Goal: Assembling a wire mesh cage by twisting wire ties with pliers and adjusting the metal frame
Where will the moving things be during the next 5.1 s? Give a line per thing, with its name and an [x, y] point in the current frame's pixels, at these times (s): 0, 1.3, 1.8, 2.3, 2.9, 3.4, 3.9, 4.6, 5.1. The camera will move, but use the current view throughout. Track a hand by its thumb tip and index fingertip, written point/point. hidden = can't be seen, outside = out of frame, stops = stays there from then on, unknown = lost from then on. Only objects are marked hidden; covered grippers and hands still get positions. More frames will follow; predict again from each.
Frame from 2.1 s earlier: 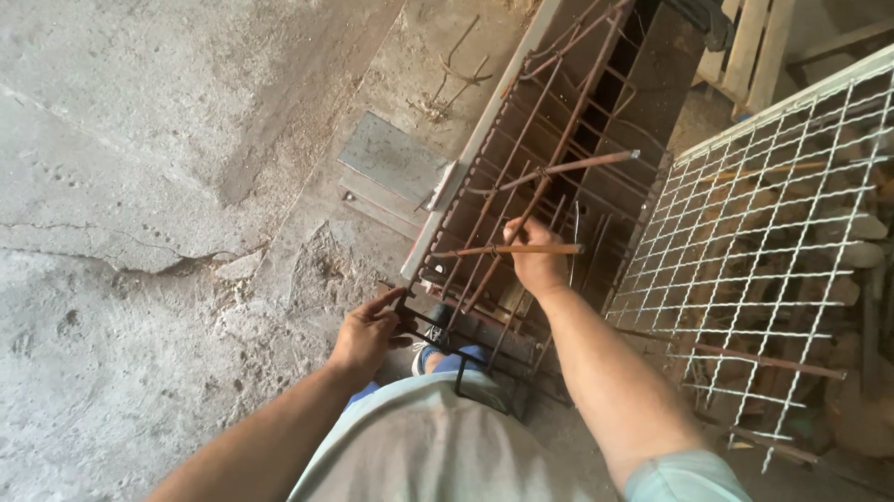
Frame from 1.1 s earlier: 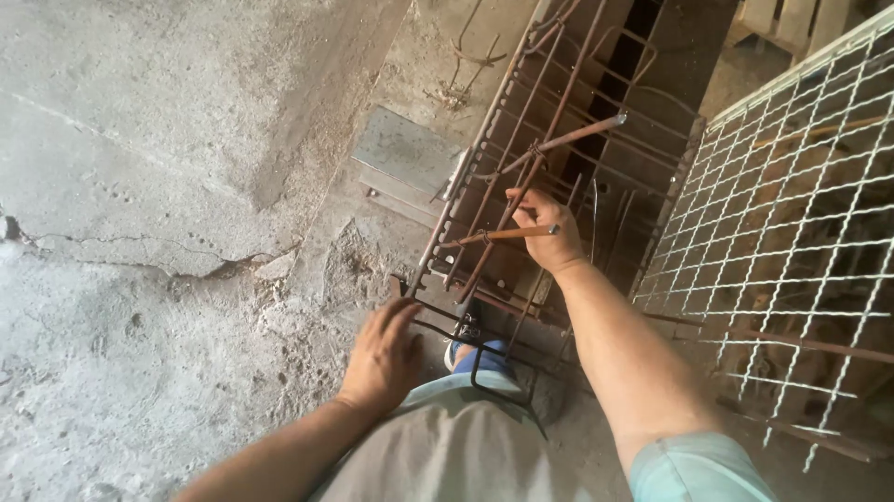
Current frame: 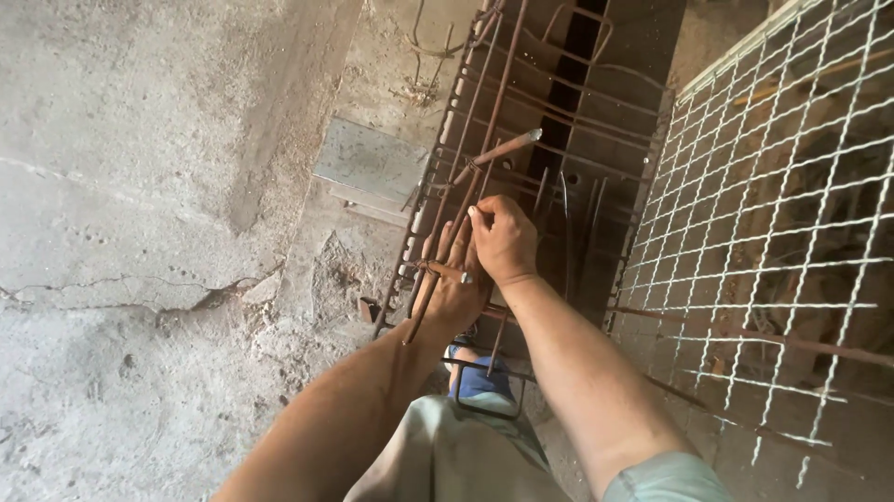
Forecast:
long-handled metal pliers: [577, 234] [577, 234] [577, 234] [577, 234] [577, 234] [577, 234] [577, 234] [573, 254] [586, 310]
left hand: [489, 272]/[480, 236] [468, 236]/[467, 218] [467, 217]/[469, 213] [471, 214]/[468, 209] [473, 256]/[483, 221] [437, 367]/[441, 340] [373, 429]/[383, 409] [352, 448]/[364, 425] [424, 474]/[432, 404]
right hand: [473, 211]/[482, 211] [484, 215]/[485, 216] [480, 210]/[477, 209] [474, 211]/[470, 212] [483, 216]/[479, 217] [484, 228]/[476, 218] [506, 298]/[529, 268] [556, 308]/[588, 275] [535, 379]/[545, 351]

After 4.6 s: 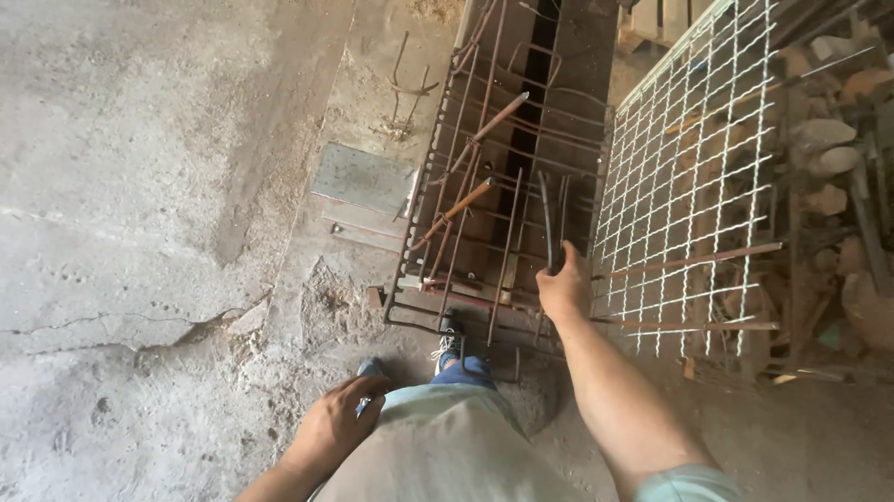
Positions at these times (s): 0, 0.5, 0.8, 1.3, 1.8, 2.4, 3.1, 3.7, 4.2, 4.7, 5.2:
long-handled metal pliers: [553, 230] [567, 263] [461, 366] [480, 318] [513, 248] [518, 201] [528, 209] [522, 209] [497, 205] [507, 201] [524, 185]
short thin wire tie: hidden hidden hidden [497, 201] [488, 206] [490, 207] [551, 194] [550, 195] [536, 192] [539, 195] hidden
left hand: [381, 400]/[389, 383] [458, 383]/[457, 334] [536, 347]/[528, 312] [542, 302]/[557, 241] [600, 227]/[600, 161] [586, 207]/[619, 140] [596, 215]/[623, 155] [577, 212]/[616, 158] [562, 190]/[568, 162] [598, 177]/[592, 181] [621, 149]/[601, 175]
right hand: [545, 271]/[567, 241] [536, 314]/[542, 294] [504, 372]/[499, 335] [506, 240]/[512, 226] [486, 216]/[491, 212] [489, 210]/[495, 207] [494, 208]/[498, 208] [497, 205]/[499, 211] stops

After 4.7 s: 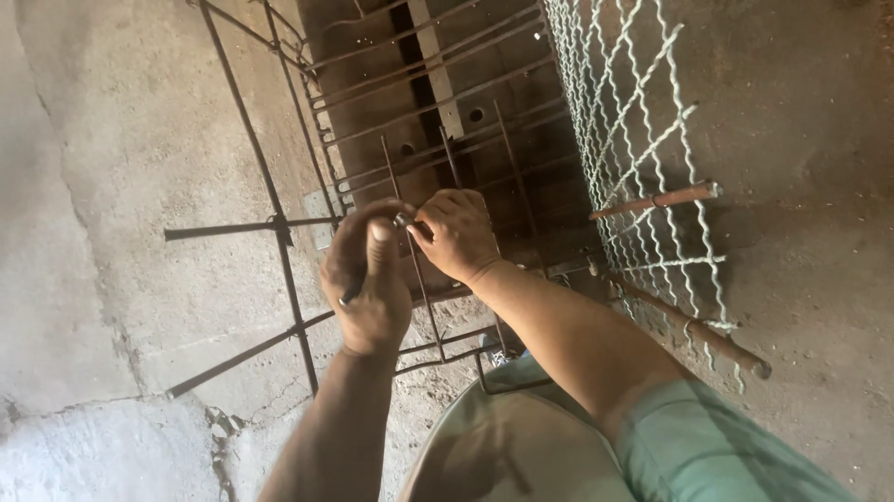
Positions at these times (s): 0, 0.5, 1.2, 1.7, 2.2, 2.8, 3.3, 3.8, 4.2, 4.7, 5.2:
long-handled metal pliers: [374, 251] [386, 218] [323, 239] [336, 232] [306, 256] [311, 276] [323, 254] [341, 248] [335, 243] [304, 281] [261, 331]
left hand: [374, 231]/[406, 207] [376, 174]/[416, 189] [338, 181]/[369, 205] [371, 192]/[380, 192] [320, 248]/[321, 187] [377, 234]/[309, 216] [347, 222]/[358, 198] [359, 222]/[361, 198] [357, 249]/[350, 212] [341, 364]/[312, 299] [109, 498]/[139, 417]
right hand: [414, 223]/[418, 222] [417, 227]/[421, 223] [285, 246]/[265, 256] [274, 278]/[264, 279] [217, 284]/[236, 258] [206, 324]/[202, 326] [211, 241]/[233, 245] [250, 225]/[238, 211] [290, 248]/[241, 199] [272, 240]/[253, 184] [269, 239]/[252, 169]

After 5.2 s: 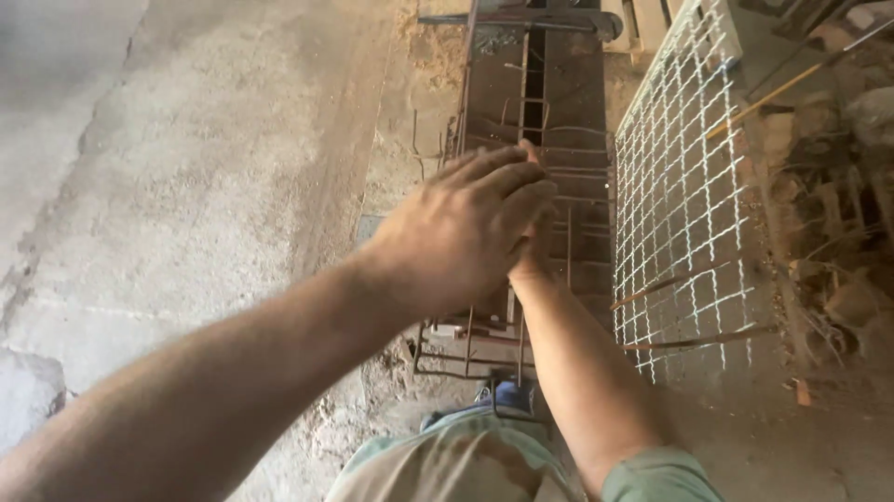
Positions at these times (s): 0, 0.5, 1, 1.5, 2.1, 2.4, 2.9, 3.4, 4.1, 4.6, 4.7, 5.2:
left hand: [531, 218]/[546, 197] [513, 196]/[521, 178] [495, 205]/[503, 189] [500, 175]/[499, 182] [494, 156]/[491, 166] [499, 167]/[499, 184] [474, 129]/[453, 124] [478, 144]/[467, 130] [464, 132]/[462, 133] [491, 232]/[486, 232] [493, 231]/[488, 237] [477, 273]/[493, 263]
right hand: [468, 198]/[520, 152] [479, 192]/[521, 149] [470, 206]/[549, 150] [469, 201]/[526, 152] [488, 213]/[515, 181] [485, 219]/[506, 188] [484, 219]/[498, 189] [480, 219]/[487, 196] [475, 234]/[472, 216] [462, 246]/[455, 232] [460, 245]/[453, 232] [449, 242]/[434, 226]

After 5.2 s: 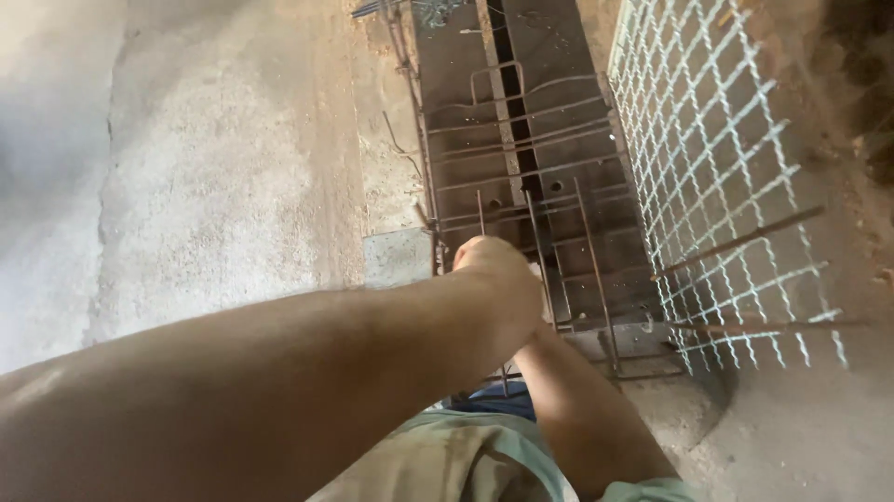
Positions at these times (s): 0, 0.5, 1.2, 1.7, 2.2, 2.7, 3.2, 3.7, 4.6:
left hand: [485, 311]/[500, 294] [452, 320]/[460, 301] [498, 377]/[476, 361] [500, 271]/[489, 258] [493, 243]/[487, 240] [488, 227]/[483, 237] [505, 198]/[511, 209] [517, 216]/[554, 212] [299, 497]/[300, 493]
right hand: [444, 286]/[424, 266] [508, 311]/[474, 286] [487, 316]/[477, 314] [438, 269]/[451, 248] [432, 252]/[458, 222] [460, 261]/[464, 232] [471, 228]/[482, 240] [479, 202]/[479, 192] [615, 335]/[582, 315]

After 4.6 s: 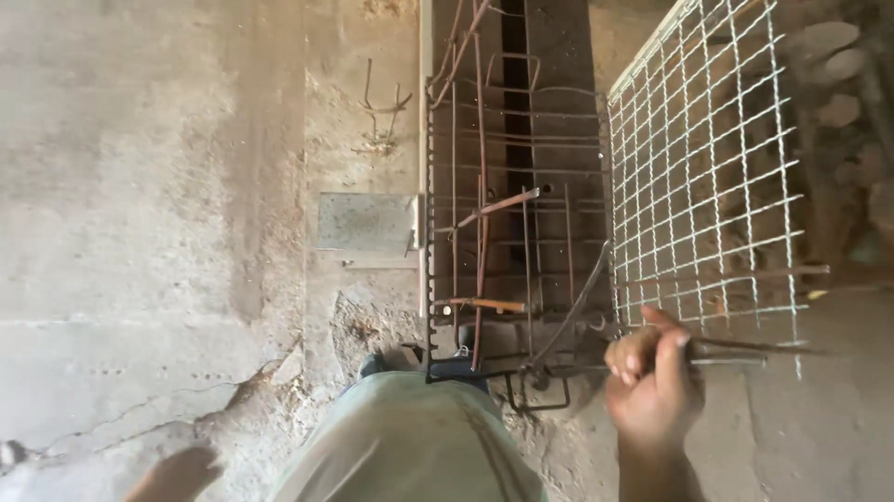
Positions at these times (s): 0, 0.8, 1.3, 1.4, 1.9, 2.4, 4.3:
long-handled metal pliers: [705, 351] outside [560, 471] [556, 478] [513, 498] [289, 418] hidden
left hand: [212, 465]/[211, 461] [348, 444]/[354, 422] [512, 482]/[513, 429] [518, 480]/[517, 433] [464, 452]/[461, 472] [284, 401]/[294, 391] unknown
right hand: [678, 337]/[646, 315] outside outside outside outside outside unknown

